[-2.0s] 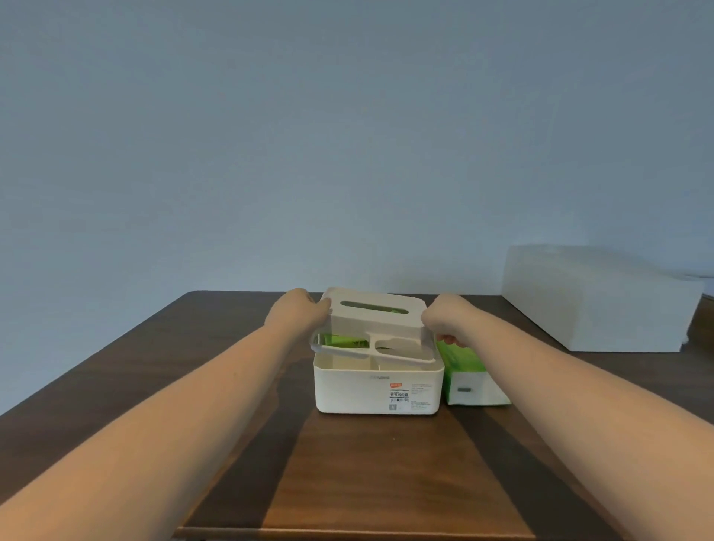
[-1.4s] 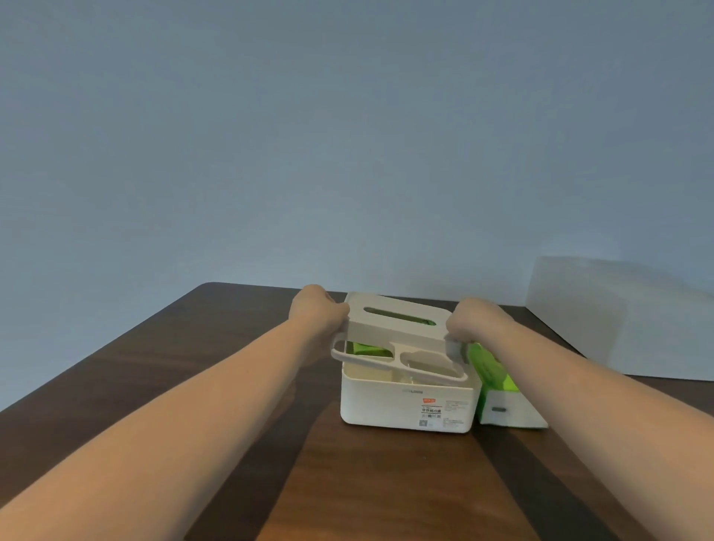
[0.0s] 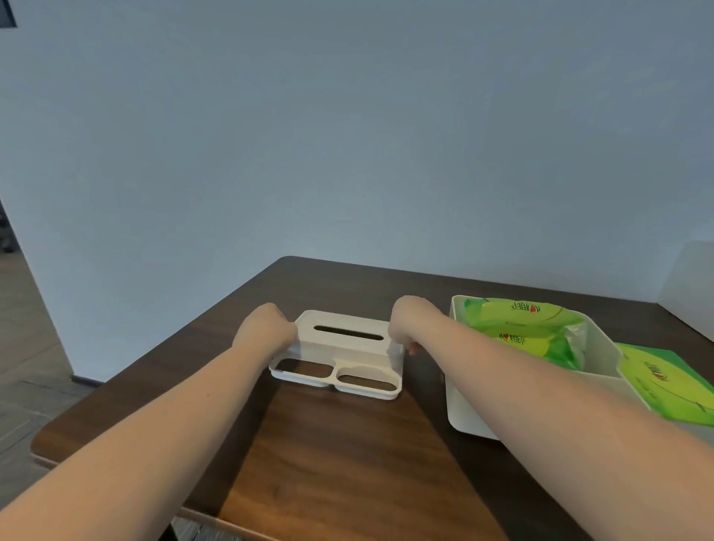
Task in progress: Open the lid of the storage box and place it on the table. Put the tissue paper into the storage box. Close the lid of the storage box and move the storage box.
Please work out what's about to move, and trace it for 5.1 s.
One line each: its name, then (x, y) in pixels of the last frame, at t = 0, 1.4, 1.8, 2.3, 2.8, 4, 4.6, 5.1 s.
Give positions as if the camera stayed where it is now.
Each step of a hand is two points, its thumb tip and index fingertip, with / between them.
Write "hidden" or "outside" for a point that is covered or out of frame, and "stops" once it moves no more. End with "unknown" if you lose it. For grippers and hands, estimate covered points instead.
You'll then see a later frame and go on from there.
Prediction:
white slotted lid: (343, 349) (454, 361) (454, 361) (454, 361) (454, 361) (359, 350) (486, 286) (701, 372)
crumpled green tissue pack: (522, 330) (530, 303) (462, 259) (453, 299) (444, 305) stops
full green tissue pack: (666, 385) (664, 414) (659, 393) (607, 284) (539, 328) (546, 330) stops
left hand: (280, 328)/(283, 328) (486, 277)/(482, 291) (427, 264)/(431, 270) (432, 302)/(421, 283) (392, 300)/(392, 288) (308, 325)/(299, 316) (356, 264)/(349, 277) (451, 303)/(465, 318)
right hand: (403, 338)/(408, 344) (596, 389)/(624, 344) (630, 372)/(639, 326) (586, 293)/(588, 220) (530, 348)/(470, 291) (382, 339)/(393, 332) (488, 285)/(485, 272) (614, 341)/(622, 349)

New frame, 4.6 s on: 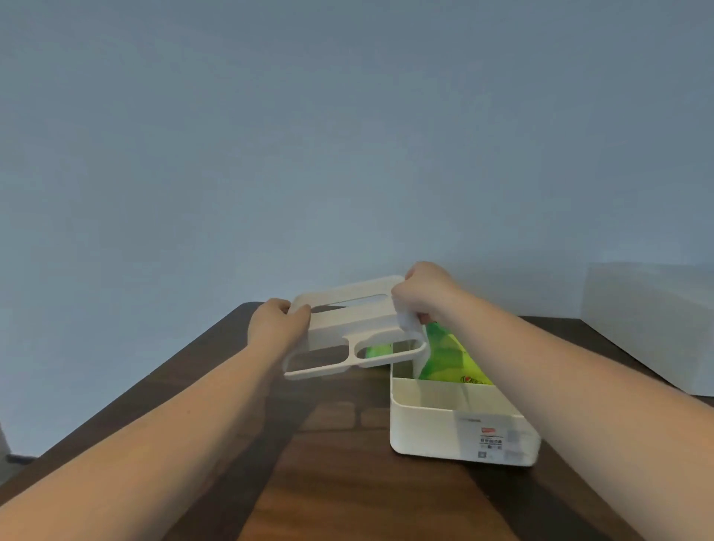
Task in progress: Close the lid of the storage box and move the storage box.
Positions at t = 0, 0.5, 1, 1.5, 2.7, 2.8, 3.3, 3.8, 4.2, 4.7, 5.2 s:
white slotted lid: (351, 323) (511, 371) (501, 369) (494, 361) (526, 399) (526, 402) (528, 406) (580, 370) (607, 319) (596, 292) (595, 294)
white storage box: (460, 411) (460, 411) (460, 411) (460, 411) (466, 418) (466, 418) (467, 420) (510, 405) (563, 362) (579, 331) (580, 329)
full green tissue pack: (455, 359) (455, 359) (455, 359) (455, 359) (455, 359) (455, 359) (463, 355) (503, 341) (558, 313) (570, 291) (572, 292)
left hand: (302, 308)/(298, 320) (387, 335)/(399, 348) (381, 341)/(388, 352) (384, 347)/(392, 350) (398, 370)/(401, 397) (396, 374)/(402, 400) (392, 383)/(395, 409) (439, 371)/(440, 394) (503, 336)/(506, 349) (524, 316)/(530, 327) (527, 306)/(531, 334)
right hand: (415, 316)/(409, 306) (521, 356)/(527, 362) (521, 361)/(527, 361) (518, 361)/(521, 362) (526, 371)/(519, 387) (525, 375)/(520, 388) (533, 404)/(525, 417) (568, 409)/(568, 399) (612, 375)/(614, 362) (626, 334)/(630, 327) (638, 329)/(631, 333)

